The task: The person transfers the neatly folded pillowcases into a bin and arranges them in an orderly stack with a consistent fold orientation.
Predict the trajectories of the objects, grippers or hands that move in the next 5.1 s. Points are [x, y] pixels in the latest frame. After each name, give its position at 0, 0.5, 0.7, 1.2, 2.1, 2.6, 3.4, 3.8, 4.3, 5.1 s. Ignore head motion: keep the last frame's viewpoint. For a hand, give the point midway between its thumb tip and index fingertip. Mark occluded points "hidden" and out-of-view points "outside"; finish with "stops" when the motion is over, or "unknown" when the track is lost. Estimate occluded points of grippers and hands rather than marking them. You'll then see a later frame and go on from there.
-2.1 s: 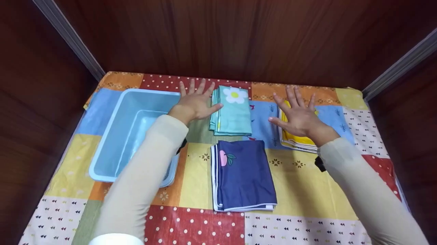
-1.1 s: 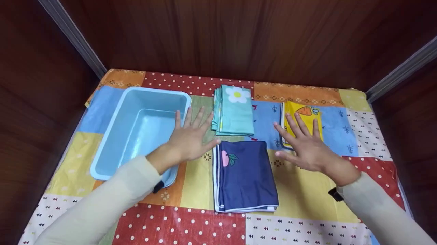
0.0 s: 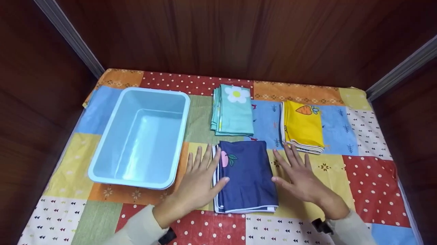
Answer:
right hand: [277, 161] [272, 164] [269, 163] [271, 161] [268, 164] [267, 167] [267, 160] [259, 166] stops

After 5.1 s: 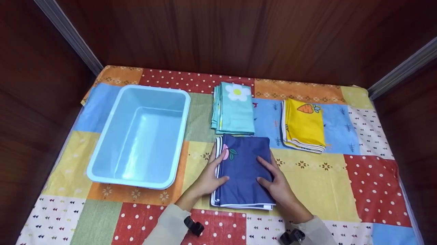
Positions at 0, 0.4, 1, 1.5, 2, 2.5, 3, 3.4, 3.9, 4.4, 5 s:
folded navy pillowcase stack with peach print: [244, 171] [244, 169] [244, 167] [246, 167] [246, 165] [245, 165] [242, 164] [237, 163] [230, 157] [220, 154] [204, 147]
left hand: [231, 160] [231, 159] [230, 156] [231, 154] [231, 153] [229, 151] [225, 151] [220, 149] [213, 143] [203, 139] [186, 132]
right hand: [261, 165] [261, 164] [263, 162] [265, 160] [266, 159] [266, 158] [263, 156] [259, 155] [252, 150] [243, 145] [229, 139]

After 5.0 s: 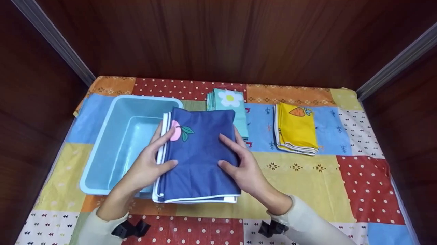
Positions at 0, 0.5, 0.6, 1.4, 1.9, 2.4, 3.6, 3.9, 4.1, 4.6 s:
folded navy pillowcase stack with peach print: [198, 154] [183, 151] [180, 150] [158, 143] [144, 140] [136, 139] [135, 141] [143, 152] stops
left hand: [179, 140] [164, 136] [161, 135] [139, 129] [128, 126] [122, 125] [120, 127] [125, 125] [126, 124] [130, 125]
right hand: [222, 145] [208, 142] [206, 142] [185, 136] [173, 133] [164, 133] [157, 139] [150, 146] [154, 144] [161, 138]

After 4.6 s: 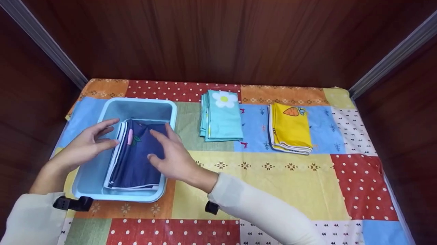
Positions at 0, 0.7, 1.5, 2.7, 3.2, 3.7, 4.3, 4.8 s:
left hand: [123, 128] [146, 122] [173, 118] [208, 94] [214, 81] [213, 84] [215, 101] [214, 112]
right hand: [155, 141] [178, 131] [205, 119] [235, 100] [241, 91] unknown

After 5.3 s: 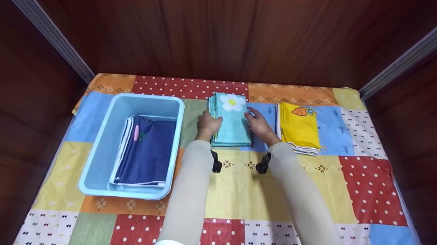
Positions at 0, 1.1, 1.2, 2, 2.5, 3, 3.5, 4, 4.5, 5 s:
folded teal pillowcase stack with daisy print: [230, 120] [232, 123] [232, 122] [233, 123] [233, 124] [233, 123] [235, 121] [237, 118] stops
left hand: [218, 112] [220, 114] [221, 112] [230, 116] [230, 119] [230, 119] [231, 116] [232, 114] stops
right hand: [251, 109] [250, 117] [251, 116] [243, 117] [243, 119] [244, 118] [245, 116] [247, 113] [249, 113] [251, 114]

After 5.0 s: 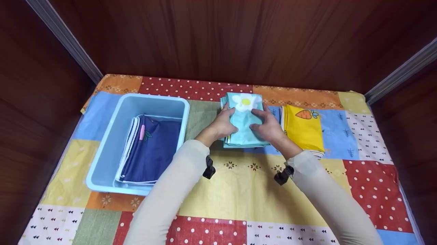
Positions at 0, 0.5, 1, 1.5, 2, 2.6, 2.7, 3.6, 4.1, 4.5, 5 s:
folded teal pillowcase stack with daisy print: [244, 120] [244, 122] [245, 126] [244, 130] [244, 133] [239, 135] [238, 135] [227, 135] [216, 134] [207, 134] [199, 134]
left hand: [239, 116] [239, 117] [238, 121] [238, 125] [237, 128] [232, 130] [231, 130] [219, 130] [207, 129] [198, 129] [189, 129]
right hand: [255, 116] [256, 117] [257, 121] [257, 125] [256, 128] [252, 130] unknown

